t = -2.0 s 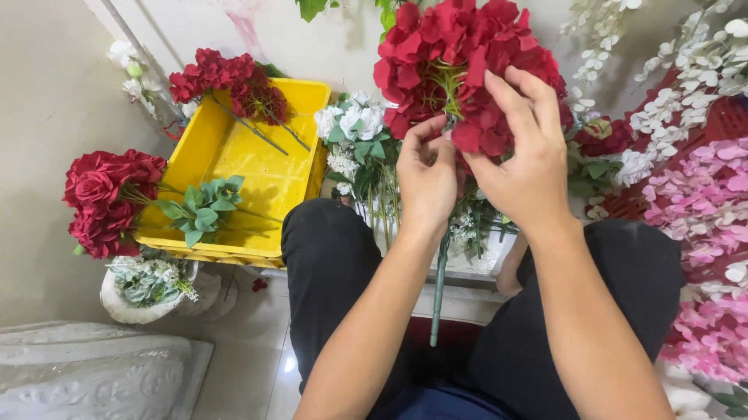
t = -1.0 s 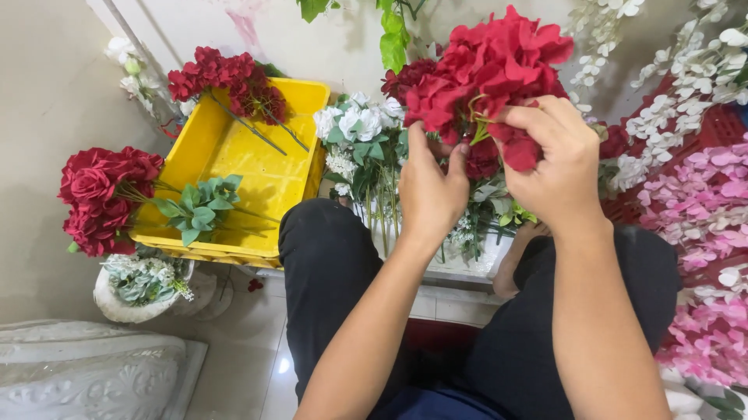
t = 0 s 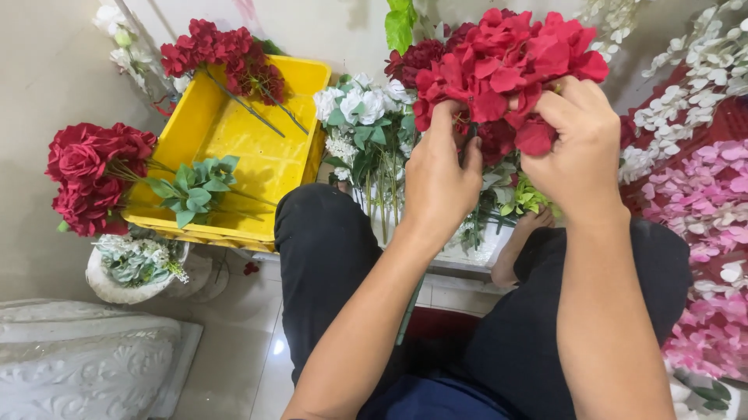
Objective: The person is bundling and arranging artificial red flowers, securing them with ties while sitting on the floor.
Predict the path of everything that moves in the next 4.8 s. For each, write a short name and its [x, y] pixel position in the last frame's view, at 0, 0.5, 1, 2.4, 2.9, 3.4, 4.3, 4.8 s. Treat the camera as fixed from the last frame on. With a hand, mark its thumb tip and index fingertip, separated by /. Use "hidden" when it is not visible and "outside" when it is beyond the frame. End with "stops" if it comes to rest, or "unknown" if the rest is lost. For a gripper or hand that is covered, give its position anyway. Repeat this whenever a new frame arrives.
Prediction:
red artificial hydrangea bunch: [505, 72] [496, 74] [497, 76] [495, 95] [498, 104] [498, 97] [501, 107] [496, 112]
left hand: [470, 148]/[461, 108] [466, 146]/[454, 106] [467, 148]/[459, 108] [466, 162]/[450, 132] [471, 168]/[473, 153] [465, 157]/[469, 150] [468, 171]/[471, 154] [471, 170]/[468, 167]
right hand: [528, 127]/[515, 101] [513, 127]/[519, 113] [511, 120]/[508, 98] [499, 144]/[479, 115] [512, 150]/[487, 134] [512, 156]/[482, 133] [505, 162]/[483, 137] [489, 166]/[475, 139]

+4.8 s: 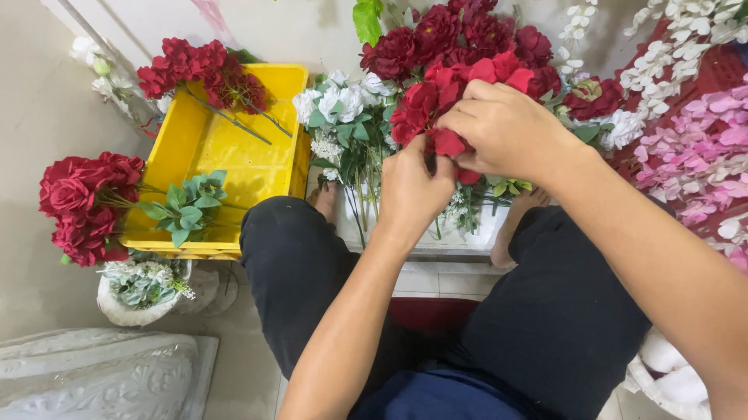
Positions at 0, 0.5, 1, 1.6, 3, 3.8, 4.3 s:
left hand: [440, 158]/[438, 155] [441, 161]/[442, 160] [435, 161]/[439, 164] [438, 162]/[442, 166] [431, 153]/[435, 138] [424, 150]/[427, 135] [426, 162]/[436, 151]
right hand: [461, 151]/[443, 126] [450, 146]/[460, 131] [448, 135]/[448, 136] [445, 131]/[450, 137] [468, 136]/[460, 128] [438, 153]/[449, 121] [439, 136]/[441, 134]

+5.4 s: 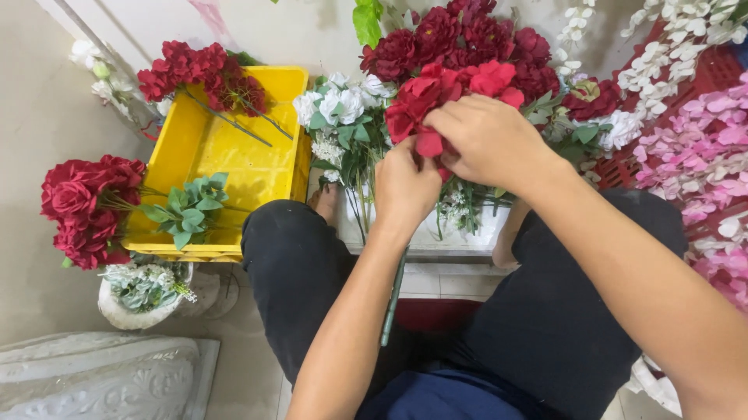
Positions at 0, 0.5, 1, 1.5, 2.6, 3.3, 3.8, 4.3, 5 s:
red artificial hydrangea bunch: [449, 100] [429, 100] [448, 88] [449, 89] [448, 90] [455, 94] [440, 37] [446, 60] [442, 58]
left hand: [425, 160]/[434, 149] [417, 151]/[424, 143] [425, 145]/[434, 148] [424, 122]/[439, 158] [438, 147]/[435, 144] [432, 155]/[434, 154] [397, 95]/[407, 91] [411, 123]/[412, 120] [418, 125]/[415, 119]
right hand: [443, 152]/[442, 125] [449, 139]/[431, 87] [444, 136]/[454, 147] [434, 133]/[457, 156] [457, 133]/[459, 138] [450, 135]/[465, 144] [433, 191]/[418, 188] [446, 128]/[459, 127] [459, 106]/[465, 109]

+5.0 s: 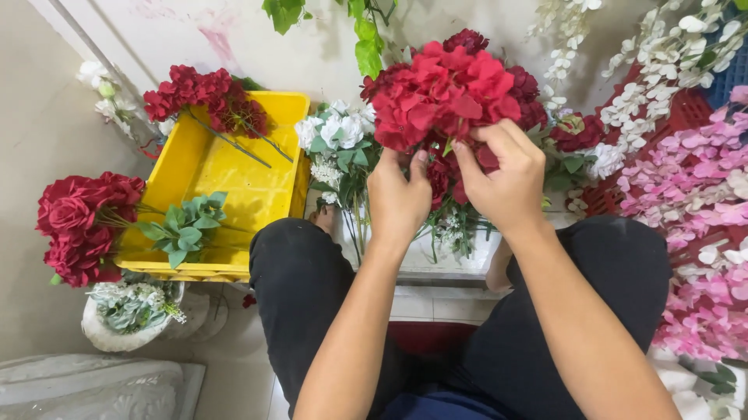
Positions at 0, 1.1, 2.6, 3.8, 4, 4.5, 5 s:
red artificial hydrangea bunch: [444, 96] [446, 97] [457, 105] [461, 107] [465, 106] [468, 110] [467, 112]
left hand: [421, 155]/[417, 149] [428, 158]/[417, 151] [434, 150]/[426, 166] [431, 153]/[427, 167] [432, 155]/[429, 167] [439, 156]/[434, 175] [439, 157]/[429, 173]
right hand: [459, 138]/[465, 142] [468, 146]/[485, 153] [481, 135]/[492, 144] [459, 157]/[470, 154] [468, 150]/[475, 152] [475, 150]/[469, 157] [486, 133]/[484, 131]

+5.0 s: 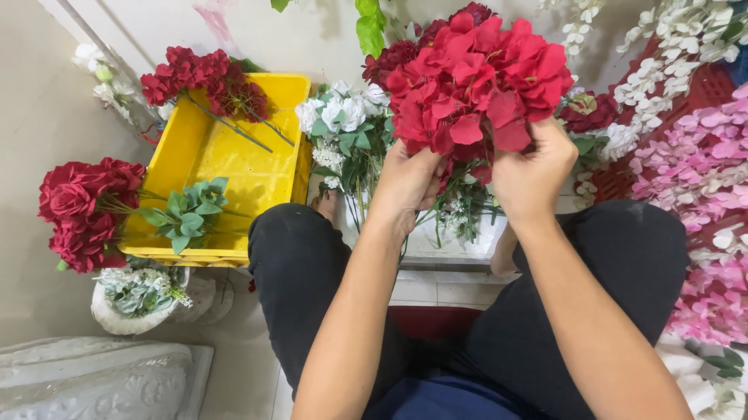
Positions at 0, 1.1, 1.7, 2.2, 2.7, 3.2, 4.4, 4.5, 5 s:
red artificial hydrangea bunch: [479, 86] [470, 86] [467, 76] [451, 90] [460, 110] [459, 110] [474, 114] stops
left hand: [448, 136]/[437, 153] [458, 121]/[440, 120] [446, 139]/[437, 138] [435, 131]/[427, 138] [457, 163]/[454, 157] [444, 160]/[445, 140] [454, 166]/[441, 155] stops
right hand: [499, 109]/[497, 107] [468, 127]/[469, 119] [447, 142]/[489, 107] [448, 170]/[452, 184] [476, 137]/[468, 136] [482, 163]/[468, 175] [465, 157]/[460, 153] [462, 156]/[460, 148] [462, 156]/[455, 143]

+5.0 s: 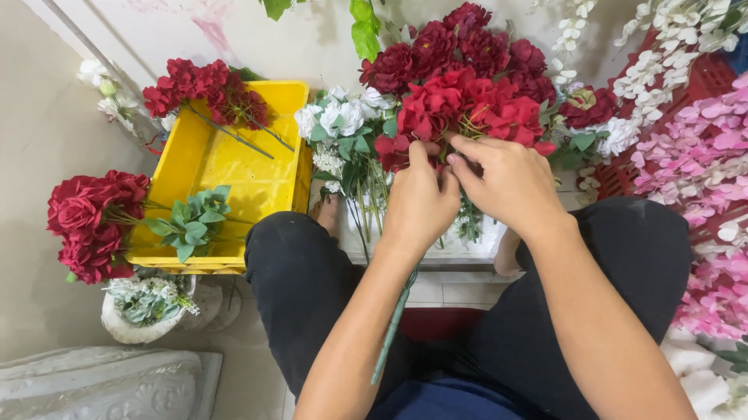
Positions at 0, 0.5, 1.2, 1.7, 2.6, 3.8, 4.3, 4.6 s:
red artificial hydrangea bunch: [465, 117] [461, 118] [464, 103] [462, 98] [462, 88] [469, 81] [467, 89] [472, 90]
left hand: [448, 172]/[437, 158] [451, 174]/[439, 159] [450, 164]/[441, 160] [435, 154]/[433, 150] [437, 148]/[430, 145] [441, 133]/[426, 141] [445, 133]/[429, 150] [448, 142]/[433, 155]
right hand: [457, 158]/[450, 146] [460, 163]/[460, 145] [463, 156]/[474, 155] [455, 154]/[457, 157] [455, 139]/[459, 145] [452, 152]/[466, 132] [454, 152]/[462, 141] [466, 143]/[461, 140]

